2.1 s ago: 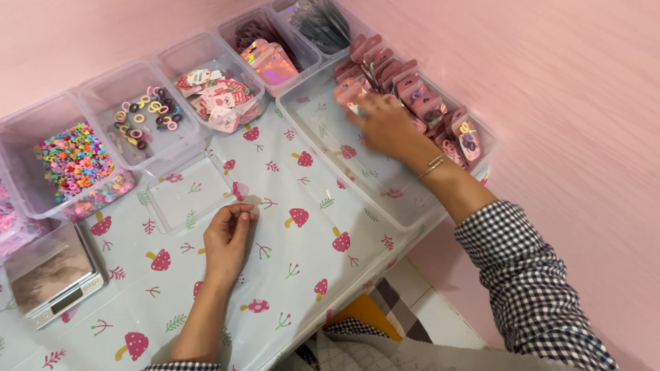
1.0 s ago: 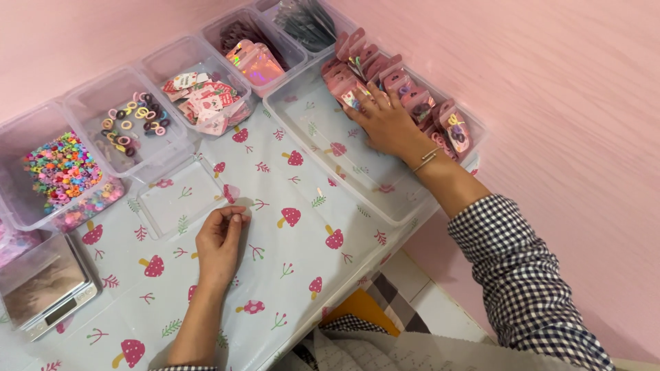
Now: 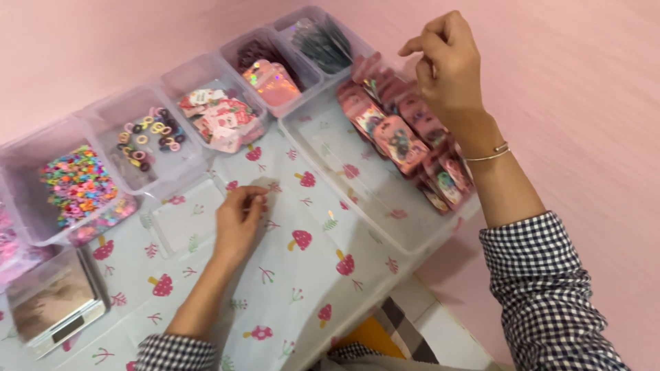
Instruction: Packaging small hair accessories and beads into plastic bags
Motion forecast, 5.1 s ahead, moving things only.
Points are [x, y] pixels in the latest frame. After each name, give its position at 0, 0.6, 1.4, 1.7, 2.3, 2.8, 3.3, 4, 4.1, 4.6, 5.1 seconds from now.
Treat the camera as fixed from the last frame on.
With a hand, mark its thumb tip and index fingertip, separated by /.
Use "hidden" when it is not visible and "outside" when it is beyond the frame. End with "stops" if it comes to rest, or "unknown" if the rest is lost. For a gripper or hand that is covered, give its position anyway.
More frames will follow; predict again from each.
pink holographic zip pouch: [274, 83] [272, 82] [286, 67] [225, 49] [141, 217] [181, 244] [177, 251] [188, 251] [194, 245] [202, 231] [206, 231]
left hand: [259, 197]/[265, 192] [273, 176]/[278, 171] [273, 178]/[278, 173] [238, 171]/[235, 160] [142, 236]/[78, 232] [207, 255]/[151, 230] [205, 249]/[169, 231] [206, 254]/[192, 235] [202, 251]/[184, 233] [202, 246]/[167, 230] [193, 245]/[178, 234]
right hand: [438, 58]/[408, 49] [286, 90]/[285, 75] [298, 64]/[299, 63] [237, 57]/[241, 53] [169, 204]/[172, 203] [208, 230]/[205, 230] [202, 241]/[201, 237] [209, 244]/[216, 244] [212, 237]/[217, 239] [223, 217]/[224, 221] [219, 228]/[217, 224]

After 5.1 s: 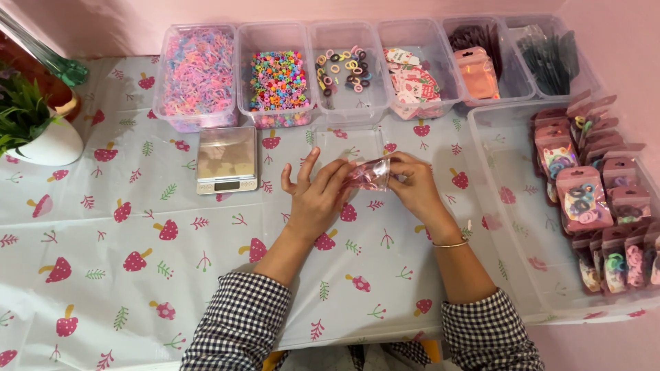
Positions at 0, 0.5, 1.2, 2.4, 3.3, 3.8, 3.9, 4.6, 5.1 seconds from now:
pink holographic zip pouch: [366, 175] [360, 175] [355, 185] [361, 107] [391, 78] stops
white thank-you card: [399, 57] [399, 57] [399, 57] [399, 57] [394, 61] [390, 62] [390, 62] [393, 52] [406, 35]
left hand: [352, 180]/[350, 164] [361, 186]/[352, 157] [368, 197]/[357, 166] [371, 122]/[357, 88] [396, 98]/[388, 62] [394, 101]/[387, 61] [395, 101]/[386, 62] [396, 93]/[387, 61] [396, 94]/[388, 62]
right hand: [373, 179]/[373, 174] [374, 174]/[373, 167] [360, 184]/[360, 178] [413, 116]/[418, 109] [398, 74]/[403, 59] [389, 73]/[387, 58] [390, 74]/[388, 59] [402, 53]/[402, 45] [415, 32]/[417, 18]

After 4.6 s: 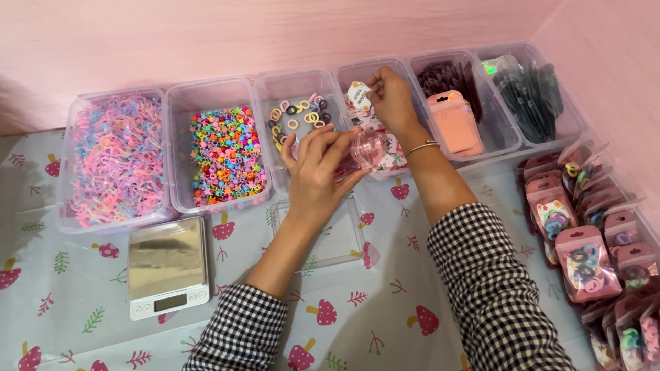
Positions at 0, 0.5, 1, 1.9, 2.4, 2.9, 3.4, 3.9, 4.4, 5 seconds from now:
pink holographic zip pouch: [364, 150] [362, 150] [348, 173] [276, 348] [274, 342] [278, 340] [290, 327] [291, 310] [292, 310] [292, 291]
white thank-you card: [360, 95] [372, 83] [392, 163] [286, 354] [278, 362] [282, 351] [290, 344] [281, 336] [280, 336] [281, 311]
left hand: [369, 166]/[355, 132] [370, 166]/[355, 133] [366, 195]/[339, 144] [305, 352]/[268, 322] [304, 344]/[266, 316] [305, 338]/[270, 313] [309, 337]/[282, 315] [300, 331]/[268, 297] [302, 336]/[267, 294] [264, 299]/[248, 267]
right hand: [370, 93]/[368, 85] [382, 76]/[383, 62] [393, 135]/[411, 103] [302, 321]/[307, 305] [304, 332]/[306, 323] [309, 323]/[312, 314] [303, 316]/[304, 312] [313, 303]/[314, 296] [311, 302]/[310, 293] [320, 289]/[312, 275]

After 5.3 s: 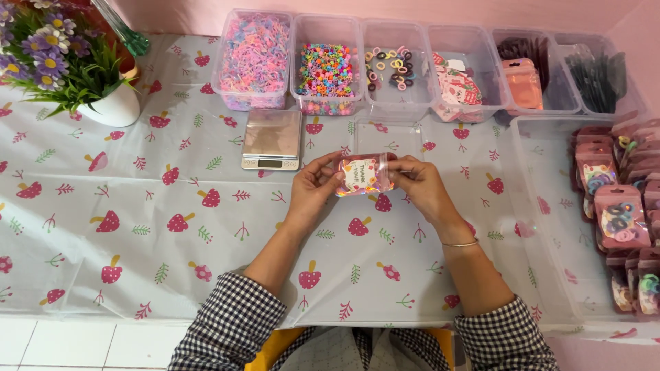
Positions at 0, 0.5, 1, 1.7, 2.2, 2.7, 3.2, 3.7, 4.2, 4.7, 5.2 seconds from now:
pink holographic zip pouch: [365, 174] [366, 178] [365, 179] [364, 174] [365, 171] [364, 171] [378, 169] [389, 152] [384, 72] [395, 52] [387, 41]
white thank-you card: [360, 174] [365, 179] [362, 179] [359, 174] [357, 172] [358, 172] hidden hidden hidden [385, 61] [373, 55]
left hand: [345, 174]/[338, 152] [351, 178]/[345, 153] [347, 178]/[340, 156] [346, 173]/[340, 155] [344, 173]/[334, 153] [353, 178]/[326, 141] [387, 188]/[380, 149] [386, 174]/[390, 134] [376, 95]/[379, 56] [394, 73]/[390, 33] [385, 66]/[379, 18]
right hand: [387, 176]/[383, 165] [381, 179]/[382, 175] [377, 182]/[382, 176] [386, 176]/[384, 168] [374, 178]/[372, 168] [376, 181]/[369, 172] [374, 184]/[367, 173] [380, 164]/[376, 150] [425, 79]/[426, 62] [383, 69]/[385, 60] [386, 68]/[395, 48]

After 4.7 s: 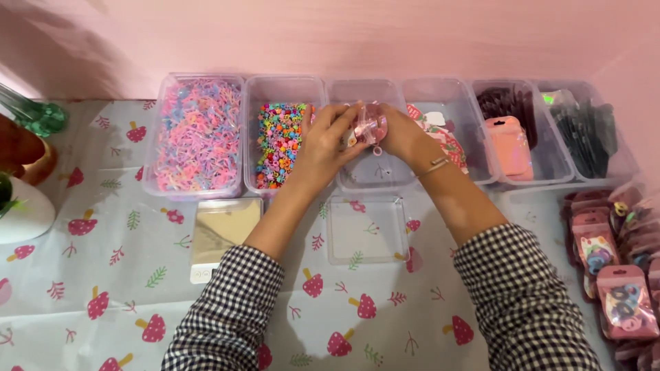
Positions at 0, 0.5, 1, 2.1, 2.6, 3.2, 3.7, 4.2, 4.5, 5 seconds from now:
pink holographic zip pouch: [367, 126] [357, 113] [353, 109] stops
white thank-you card: [356, 136] [342, 129] [339, 124] stops
left hand: [368, 148]/[360, 105] [356, 137]/[345, 89] [354, 132]/[340, 86] stops
right hand: [354, 133]/[356, 120] [357, 133]/[367, 107] [357, 145]/[363, 130] [366, 143]/[368, 138] [349, 156]/[357, 152] [378, 140]/[373, 145] [371, 142]/[368, 141] [388, 152]/[390, 156] [370, 152]/[372, 153] [367, 149]/[364, 147]

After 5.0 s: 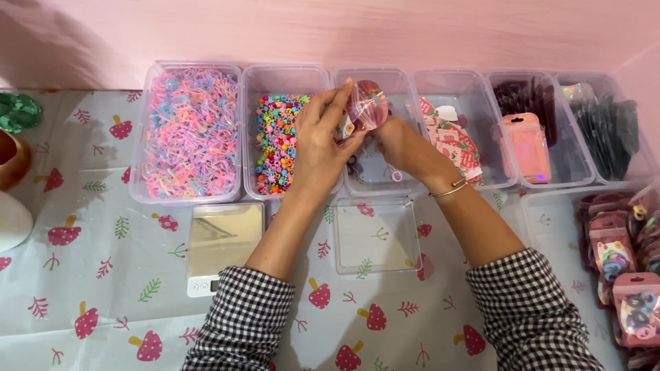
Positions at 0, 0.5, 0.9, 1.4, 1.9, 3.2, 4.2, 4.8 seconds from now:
pink holographic zip pouch: [365, 106] [365, 107] [367, 108] [387, 120] [382, 125] [367, 118] [360, 114] [361, 114]
white thank-you card: [349, 125] [348, 125] [350, 125] [368, 136] [364, 137] hidden hidden hidden
left hand: [365, 132]/[349, 81] [364, 131]/[349, 82] [366, 134]/[354, 83] [384, 140]/[379, 94] [381, 146]/[373, 98] [371, 142]/[350, 93] [369, 136]/[345, 91] [367, 138]/[345, 94]
right hand: [376, 149]/[373, 147] [365, 151]/[368, 154] [377, 158]/[381, 153] [461, 200]/[455, 207] [447, 189]/[447, 184] [382, 139]/[384, 121] [337, 126]/[343, 115] [388, 143]/[389, 141]

